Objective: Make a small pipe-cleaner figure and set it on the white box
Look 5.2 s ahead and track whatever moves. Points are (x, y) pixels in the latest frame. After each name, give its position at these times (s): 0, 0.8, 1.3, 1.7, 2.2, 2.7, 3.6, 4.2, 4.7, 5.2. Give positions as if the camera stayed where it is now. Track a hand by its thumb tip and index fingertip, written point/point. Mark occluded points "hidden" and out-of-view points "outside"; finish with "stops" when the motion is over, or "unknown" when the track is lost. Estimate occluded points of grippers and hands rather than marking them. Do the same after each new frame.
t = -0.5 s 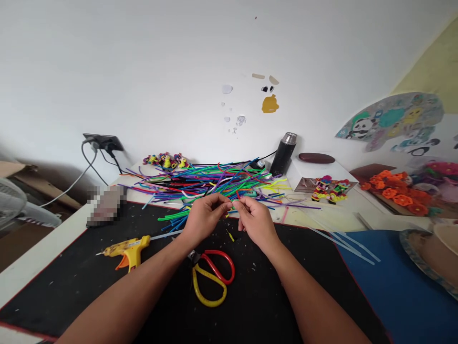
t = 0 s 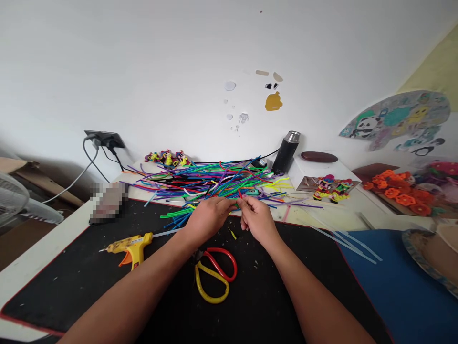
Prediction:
left hand: (232, 206)/(238, 204) (236, 205)/(237, 213) (235, 205)/(234, 210) (242, 205)/(233, 213) (237, 206)/(230, 215) (238, 202)/(231, 214) (240, 204)/(238, 205) (238, 202)/(232, 211) (238, 201)/(234, 206) (235, 207)/(239, 206)

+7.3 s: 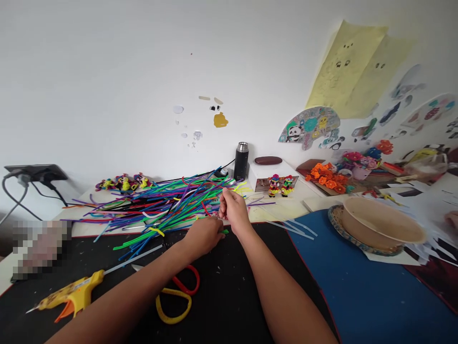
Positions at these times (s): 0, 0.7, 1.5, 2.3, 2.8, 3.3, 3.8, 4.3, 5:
long green pipe cleaner: hidden hidden hidden (163, 187) (131, 154) (192, 195) (197, 198) (194, 203) (183, 211)
left hand: (222, 234)/(220, 234) (194, 213)/(194, 213) (189, 213)/(190, 214) (163, 180)/(159, 180) (141, 156)/(138, 156) (178, 191)/(173, 195) (179, 197)/(174, 201) (185, 200)/(182, 203) (182, 199)/(184, 205)
right hand: (223, 186)/(222, 200) (218, 188)/(218, 204) (210, 193)/(211, 209) (203, 200)/(205, 216) (197, 206)/(198, 220) (201, 200)/(200, 207) (204, 198)/(204, 205) (204, 197)/(204, 205) (184, 220)/(190, 230)

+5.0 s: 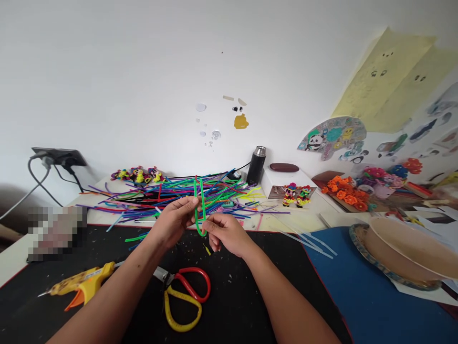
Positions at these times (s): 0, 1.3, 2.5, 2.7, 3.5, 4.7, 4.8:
long green pipe cleaner: (200, 212) (190, 225) (191, 208) (191, 208) (190, 207) (188, 208) (188, 211)
left hand: (201, 199)/(201, 206) (187, 195)/(185, 199) (180, 188)/(174, 193) (179, 188)/(173, 193) (179, 189)/(172, 192) (179, 189)/(178, 191) (178, 189)/(177, 191)
right hand: (201, 222)/(205, 233) (191, 237)/(198, 248) (195, 225)/(209, 235) (195, 226)/(210, 235) (199, 225)/(206, 241) (196, 226)/(192, 240) (195, 227)/(192, 243)

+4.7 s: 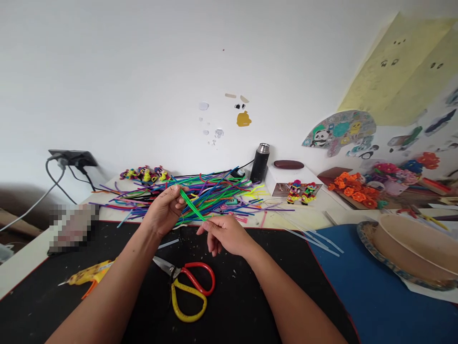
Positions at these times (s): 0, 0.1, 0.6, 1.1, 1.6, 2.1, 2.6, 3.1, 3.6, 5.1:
long green pipe cleaner: (192, 205) (192, 208) (191, 207) (191, 205) (194, 201) (196, 201) (206, 201) (211, 206) (214, 204) (206, 216)
left hand: (183, 187)/(182, 189) (182, 187)/(181, 189) (180, 185)/(175, 190) (178, 182)/(173, 189) (191, 194)/(197, 194) (198, 197)/(200, 202) (206, 196)/(205, 197) (207, 203)/(209, 203) (216, 209)/(215, 215) (208, 210)/(206, 212)
right hand: (200, 222)/(197, 236) (199, 223)/(196, 239) (202, 222)/(200, 240) (204, 219)/(205, 238) (208, 215)/(208, 234) (212, 210)/(209, 227) (214, 207)/(212, 210) (215, 206)/(213, 206) (216, 204)/(218, 213) (206, 218)/(209, 228)

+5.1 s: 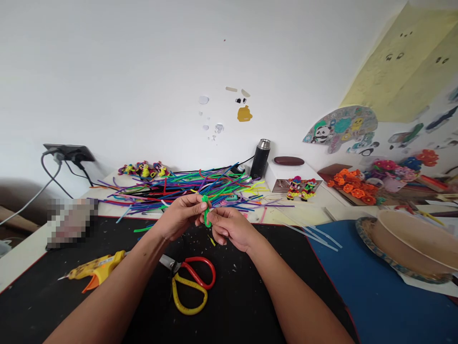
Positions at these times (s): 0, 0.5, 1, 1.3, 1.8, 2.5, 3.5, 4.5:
long green pipe cleaner: (207, 211) (205, 201) (208, 203) (208, 202) (207, 201) (203, 204) (202, 199) (201, 201)
left hand: (210, 204)/(207, 207) (210, 196)/(200, 203) (213, 198)/(203, 207) (213, 198)/(204, 205) (211, 197)/(204, 203) (202, 196)/(198, 200) (201, 198)/(207, 196) (210, 209)/(201, 216)
right hand: (207, 213)/(210, 223) (207, 207)/(208, 209) (206, 213)/(211, 216) (208, 211)/(211, 221) (207, 210)/(209, 225) (204, 211)/(195, 224) (207, 209)/(208, 228) (208, 206)/(210, 225)

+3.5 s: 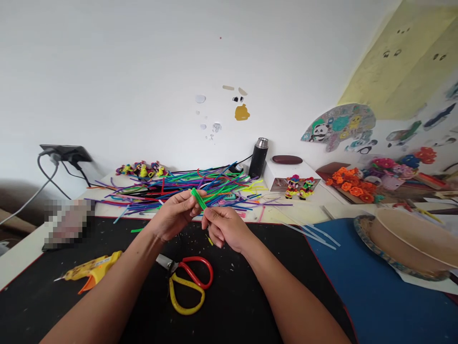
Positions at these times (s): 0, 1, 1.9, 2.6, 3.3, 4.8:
long green pipe cleaner: (199, 199) (198, 200) (198, 197) (206, 209) (204, 200) (208, 202)
left hand: (198, 198)/(204, 195) (207, 208)/(198, 215) (209, 205)/(201, 212) (217, 220)/(206, 226) (211, 205)/(205, 208) (217, 209)/(205, 215)
right hand: (203, 208)/(205, 228) (205, 206)/(207, 225) (212, 201)/(213, 205) (208, 205)/(211, 212) (214, 198)/(215, 207) (212, 201)/(215, 208)

